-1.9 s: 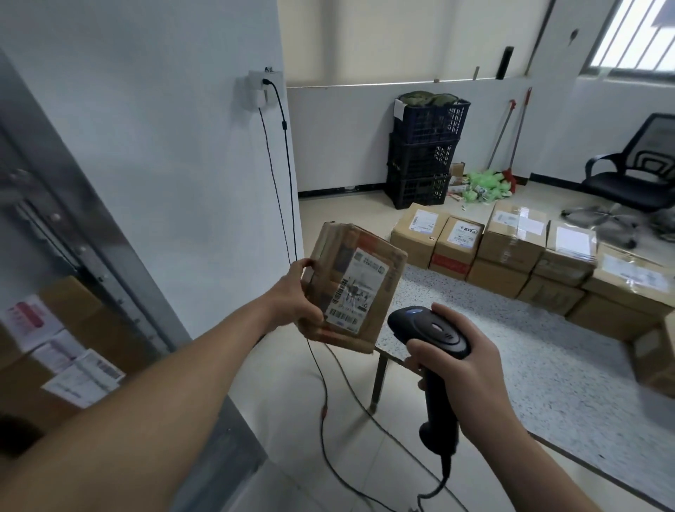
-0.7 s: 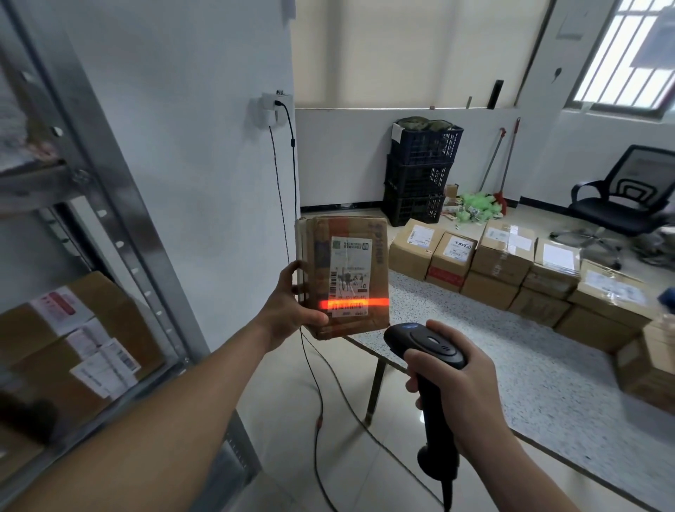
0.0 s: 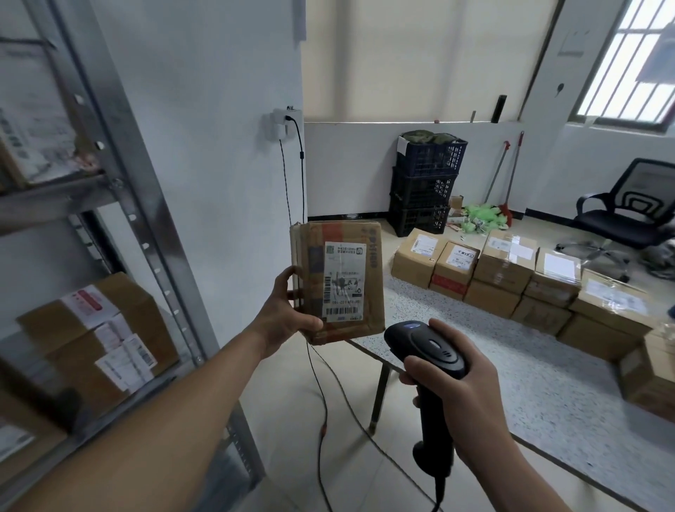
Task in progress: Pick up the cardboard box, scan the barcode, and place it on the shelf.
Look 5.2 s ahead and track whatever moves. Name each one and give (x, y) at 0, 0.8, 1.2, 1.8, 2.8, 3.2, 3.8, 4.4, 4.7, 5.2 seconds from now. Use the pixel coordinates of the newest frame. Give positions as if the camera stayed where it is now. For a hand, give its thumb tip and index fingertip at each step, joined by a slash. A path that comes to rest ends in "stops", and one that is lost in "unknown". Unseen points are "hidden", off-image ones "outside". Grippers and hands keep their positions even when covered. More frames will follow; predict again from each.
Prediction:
black handheld barcode scanner: (430, 367) (344, 414) outside outside outside outside outside outside outside outside
cardboard box with orange and purple print: (340, 282) (205, 368) (50, 496) outside outside outside outside outside outside outside
left hand: (324, 326)/(309, 271) (197, 455)/(131, 373) outside outside outside outside outside outside outside outside
right hand: (406, 371)/(423, 319) (322, 430)/(321, 364) outside/(173, 497) unknown

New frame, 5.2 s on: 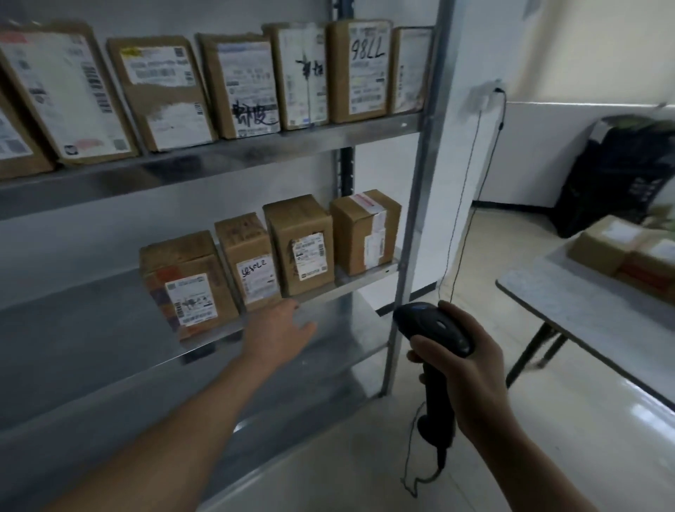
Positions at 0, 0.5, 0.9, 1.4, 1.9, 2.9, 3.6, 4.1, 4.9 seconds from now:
black handheld barcode scanner: (435, 348) (667, 368) outside outside outside outside outside outside outside
plain cardboard box with white label and small sticker: (610, 244) (610, 244) (610, 244) (610, 244) (610, 244) (610, 244) (612, 239) (610, 239) (578, 277)
left hand: (316, 319)/(299, 308) (508, 307)/(491, 276) (601, 283)/(584, 261) (670, 280)/(654, 260) outside (642, 238)/(619, 226) (638, 254)/(612, 235) (625, 255)/(607, 234) (599, 298)/(575, 267)
right hand: (409, 351)/(429, 306) (635, 351)/outside outside outside outside outside outside outside outside

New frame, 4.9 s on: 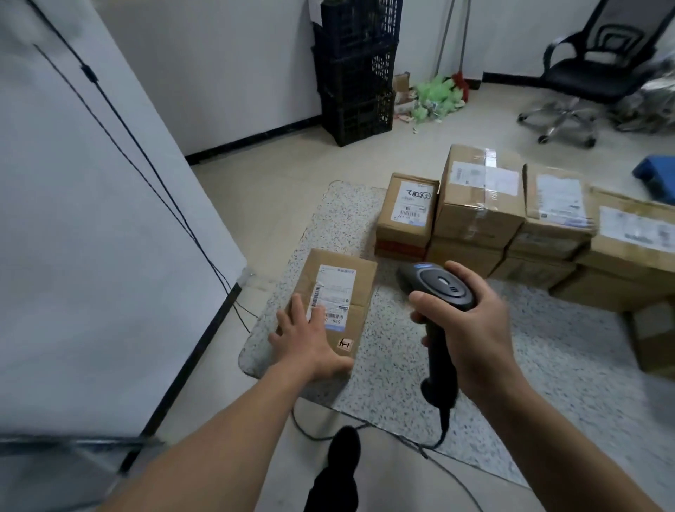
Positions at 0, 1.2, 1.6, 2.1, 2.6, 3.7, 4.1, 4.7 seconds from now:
black handheld barcode scanner: (438, 307) (543, 361) (579, 399) (504, 461) outside hidden hidden hidden
plain cardboard box with white label and small sticker: (330, 306) (417, 345) (416, 343) (337, 335) (245, 395) (165, 473) outside outside
left hand: (356, 361)/(317, 304) (410, 385)/(406, 343) (412, 393)/(395, 334) (324, 364)/(326, 305) (173, 461)/(201, 372) outside/(66, 477) outside unknown
right hand: (408, 301)/(438, 259) (515, 345)/(553, 302) (547, 386)/(580, 331) (450, 480)/(484, 372) outside unknown

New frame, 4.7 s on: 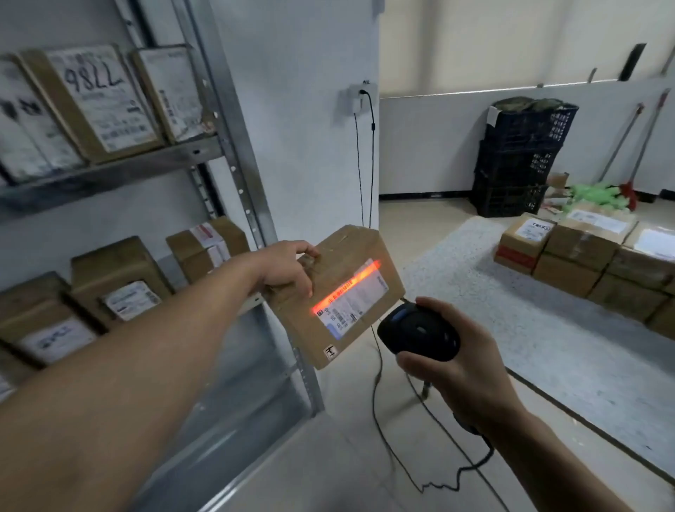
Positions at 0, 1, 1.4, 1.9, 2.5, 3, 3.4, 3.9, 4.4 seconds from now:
black handheld barcode scanner: (425, 346) (59, 478) outside outside outside outside outside outside outside
plain cardboard box with white label and small sticker: (336, 295) (60, 386) outside outside outside outside outside outside outside
left hand: (312, 298)/(322, 258) outside/(29, 340) outside outside outside outside outside outside outside
right hand: (394, 362)/(410, 312) (36, 502)/(35, 430) outside outside outside outside outside outside outside

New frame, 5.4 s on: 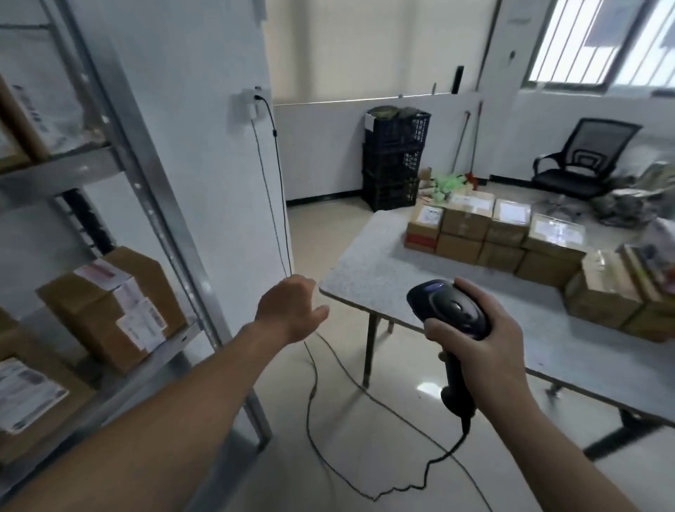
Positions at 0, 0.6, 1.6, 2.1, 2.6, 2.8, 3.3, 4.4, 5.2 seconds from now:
black handheld barcode scanner: (449, 328) (518, 264) (523, 200) (489, 196) (486, 198) (483, 200) (487, 219) (498, 226) (472, 213)
small cardboard box with red tape: (425, 227) (425, 227) (425, 227) (425, 227) (424, 226) (416, 231) (405, 259) (413, 266) (401, 211)
left hand: (327, 304)/(310, 290) (424, 250)/(411, 237) (443, 217)/(431, 215) (439, 222)/(424, 214) (437, 232)/(421, 214) (429, 239)/(413, 220) (408, 273)/(404, 245) (419, 268)/(404, 234) (407, 217)/(387, 187)
right hand: (426, 328)/(448, 279) (495, 259)/(523, 232) (511, 193)/(525, 183) (479, 188)/(494, 187) (477, 190)/(491, 191) (471, 194)/(485, 191) (476, 214)/(483, 205) (485, 221)/(499, 209) (459, 208)/(467, 194)

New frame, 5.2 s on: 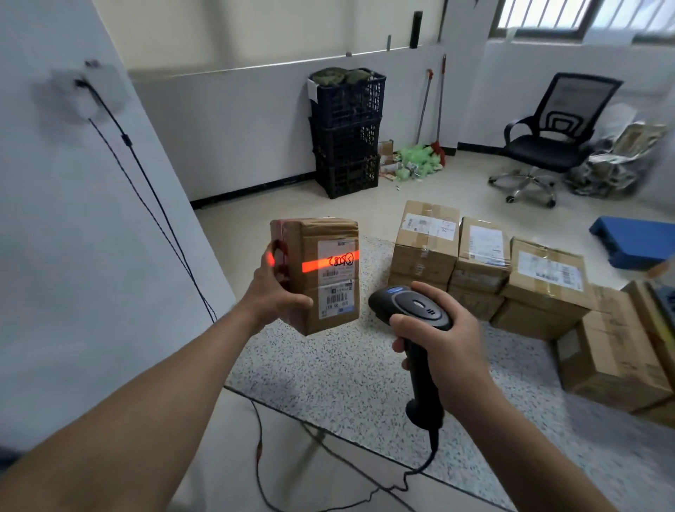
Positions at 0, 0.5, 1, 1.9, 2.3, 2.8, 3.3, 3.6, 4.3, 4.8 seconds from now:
black handheld barcode scanner: (416, 330) (418, 333) (415, 333) outside hidden hidden hidden hidden hidden hidden
small cardboard box with red tape: (317, 273) (315, 266) (310, 264) (79, 484) outside hidden hidden hidden hidden hidden
left hand: (315, 306)/(287, 243) (309, 293)/(288, 236) (309, 290)/(284, 232) outside unknown
right hand: (390, 324)/(407, 284) (386, 328)/(407, 287) (389, 330)/(407, 285) outside/(174, 494) unknown

